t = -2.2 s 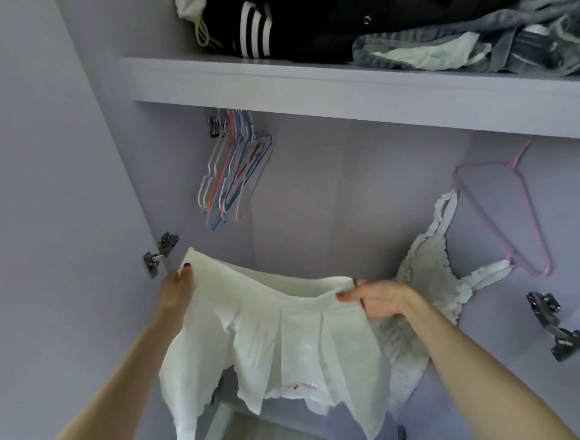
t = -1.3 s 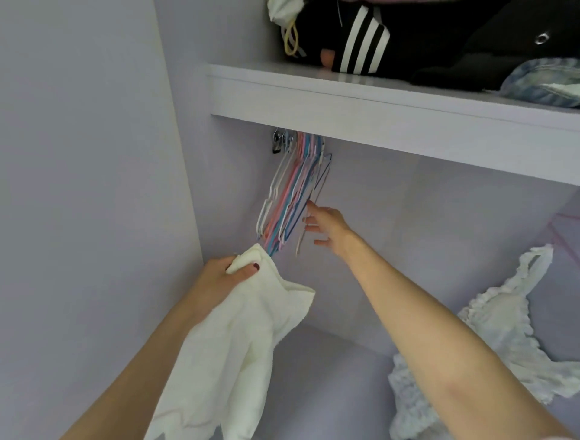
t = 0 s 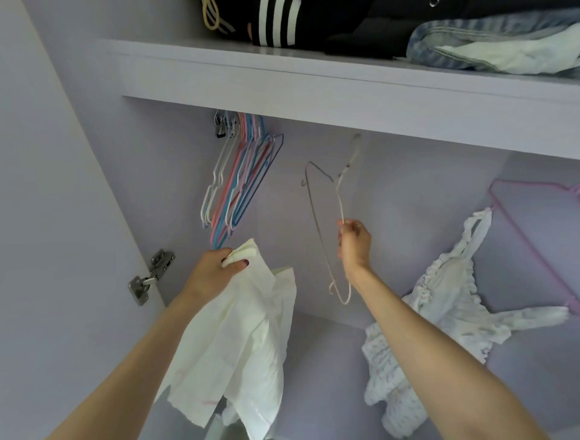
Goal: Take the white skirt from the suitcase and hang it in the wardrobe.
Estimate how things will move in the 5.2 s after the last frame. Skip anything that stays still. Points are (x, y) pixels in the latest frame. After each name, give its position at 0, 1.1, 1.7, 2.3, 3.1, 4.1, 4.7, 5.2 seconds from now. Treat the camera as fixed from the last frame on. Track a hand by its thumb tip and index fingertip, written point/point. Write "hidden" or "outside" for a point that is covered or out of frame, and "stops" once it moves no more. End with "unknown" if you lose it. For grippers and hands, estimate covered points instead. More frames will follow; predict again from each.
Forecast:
white pleated skirt: (237, 340) (224, 364) (223, 370) (225, 372) (234, 367) (249, 358) (272, 349) (302, 352)
cream wire hanger: (331, 218) (353, 278) (344, 267) (317, 267) (278, 248) (279, 263) (317, 281) (329, 269)
left hand: (245, 261)/(235, 268) (230, 279)/(224, 277) (231, 288)/(229, 275) (238, 290)/(238, 282) (249, 248)/(236, 273) (240, 251)/(223, 282) (288, 263)/(264, 287) (259, 253)/(241, 281)
right hand: (338, 223)/(337, 225) (363, 248)/(352, 270) (353, 227)/(348, 254) (329, 227)/(326, 257) (298, 297)/(292, 285) (359, 317)/(363, 314) (359, 277)/(364, 272) (371, 270)/(398, 273)

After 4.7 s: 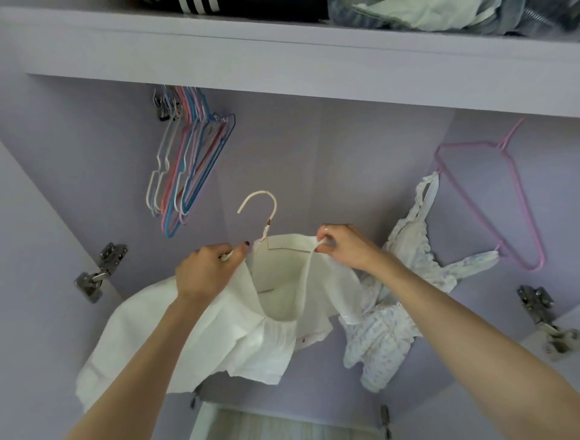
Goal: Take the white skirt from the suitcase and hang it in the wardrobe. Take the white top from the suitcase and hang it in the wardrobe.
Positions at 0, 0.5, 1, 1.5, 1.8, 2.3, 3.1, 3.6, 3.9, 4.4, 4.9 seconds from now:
white pleated skirt: (237, 327) (266, 324) (276, 303) (333, 322) (429, 321) (463, 252) (461, 258) (463, 272) stops
cream wire hanger: (270, 254) (279, 239) (289, 230) (343, 233) (428, 204) (499, 140) (518, 153) (519, 160) (519, 160) hidden hidden
left hand: (242, 241)/(219, 267) (211, 234)/(195, 263) (204, 213)/(198, 247) (252, 243)/(260, 227) (331, 196)/(349, 169) (372, 146)/(410, 70) (369, 181)/(393, 111) (403, 368)/(405, 343) outside outside outside
right hand: (315, 247)/(320, 242) (325, 239)/(348, 238) (348, 238)/(368, 249) (410, 251)/(427, 267) (487, 239)/(484, 257) (517, 177)/(511, 189) (516, 231)/(511, 227) (502, 420)/(499, 394) outside outside outside

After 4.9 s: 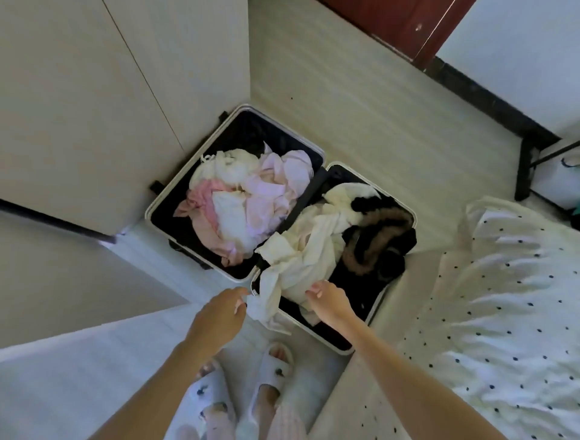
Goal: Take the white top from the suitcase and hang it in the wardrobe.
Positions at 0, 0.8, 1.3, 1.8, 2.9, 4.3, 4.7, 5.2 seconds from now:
white long-sleeved top: (304, 259) (309, 252) (343, 269) (335, 358) hidden hidden hidden hidden
left hand: (243, 301)/(250, 288) (246, 269)/(252, 264) (269, 250)/(279, 246) (158, 384)/(200, 352) unknown
right hand: (311, 289)/(312, 288) (303, 271)/(303, 276) (356, 235)/(354, 242) (285, 357)/(307, 310) unknown

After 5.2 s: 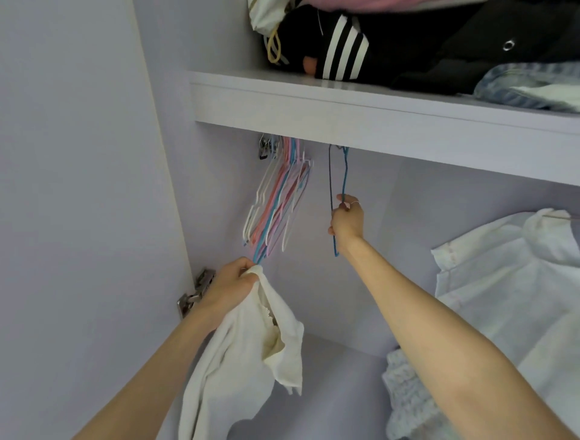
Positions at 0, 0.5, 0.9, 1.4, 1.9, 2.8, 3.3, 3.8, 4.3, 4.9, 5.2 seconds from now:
white long-sleeved top: (240, 354) (272, 368) (289, 376) (285, 383) (298, 366) (272, 362) (335, 358) (327, 356) (327, 368) (323, 350) (348, 358)
blue wire hanger: (338, 191) (387, 305) (390, 350) (363, 355) (352, 320) (323, 280) (344, 301) (347, 314) (345, 303) (369, 295) (384, 304)
left hand: (258, 268)/(258, 276) (267, 297)/(277, 292) (274, 299)/(279, 308) (315, 304)/(319, 309) (318, 296)/(323, 296) (295, 253)/(272, 283) (305, 273)/(304, 294) (337, 283)/(330, 302) (326, 288)/(308, 291) (305, 274)/(304, 274) (320, 298)/(325, 283)
right hand: (344, 211)/(335, 198) (407, 258)/(391, 275) (408, 309)/(402, 339) (357, 295)/(345, 330) (363, 287)/(368, 300) (386, 376)/(387, 352) (444, 330)/(448, 335) (405, 316)/(406, 320) (401, 308)/(394, 301) (441, 329)/(452, 335) (469, 333)/(485, 347)

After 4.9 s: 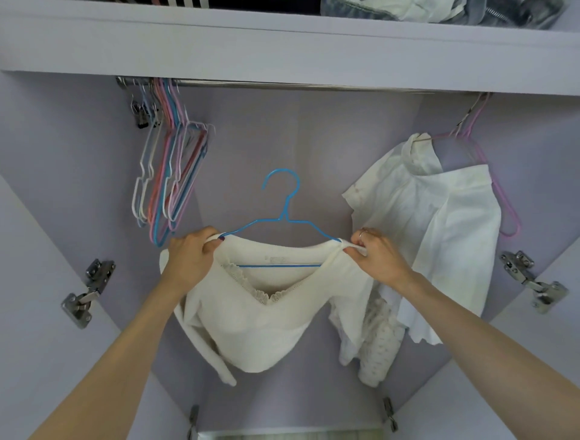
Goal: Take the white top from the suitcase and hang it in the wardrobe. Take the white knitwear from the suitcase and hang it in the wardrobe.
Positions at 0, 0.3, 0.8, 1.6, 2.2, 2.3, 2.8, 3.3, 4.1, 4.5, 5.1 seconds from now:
white long-sleeved top: (263, 308) (287, 307) (375, 283) (402, 244) (408, 254) (403, 260) stops
blue wire hanger: (283, 238) (296, 243) (385, 189) (438, 158) (435, 159) (431, 152) stops
left hand: (215, 235)/(215, 236) (237, 254)/(239, 240) (326, 193)/(336, 175) (355, 135)/(407, 64) (370, 186)/(389, 134) (384, 212)/(391, 174) outside outside outside outside outside
right hand: (348, 250)/(357, 252) (370, 245)/(380, 250) (454, 221)/(452, 232) (476, 172)/(470, 180) (480, 210)/(487, 202) (486, 231)/(499, 216) outside outside outside outside outside

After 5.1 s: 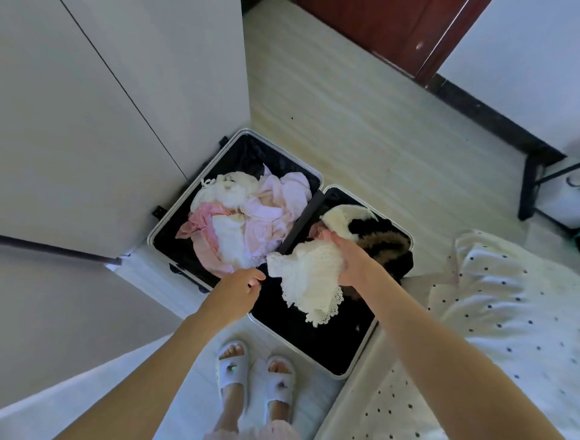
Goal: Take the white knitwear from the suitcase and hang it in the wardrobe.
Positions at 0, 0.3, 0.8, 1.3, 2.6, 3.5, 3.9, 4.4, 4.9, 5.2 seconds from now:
white lace-trimmed knitwear: (311, 277) (318, 279) outside hidden hidden hidden hidden hidden hidden hidden
left hand: (255, 283)/(265, 276) (245, 301)/(257, 281) outside unknown
right hand: (319, 229)/(316, 240) (343, 232)/(338, 243) outside unknown

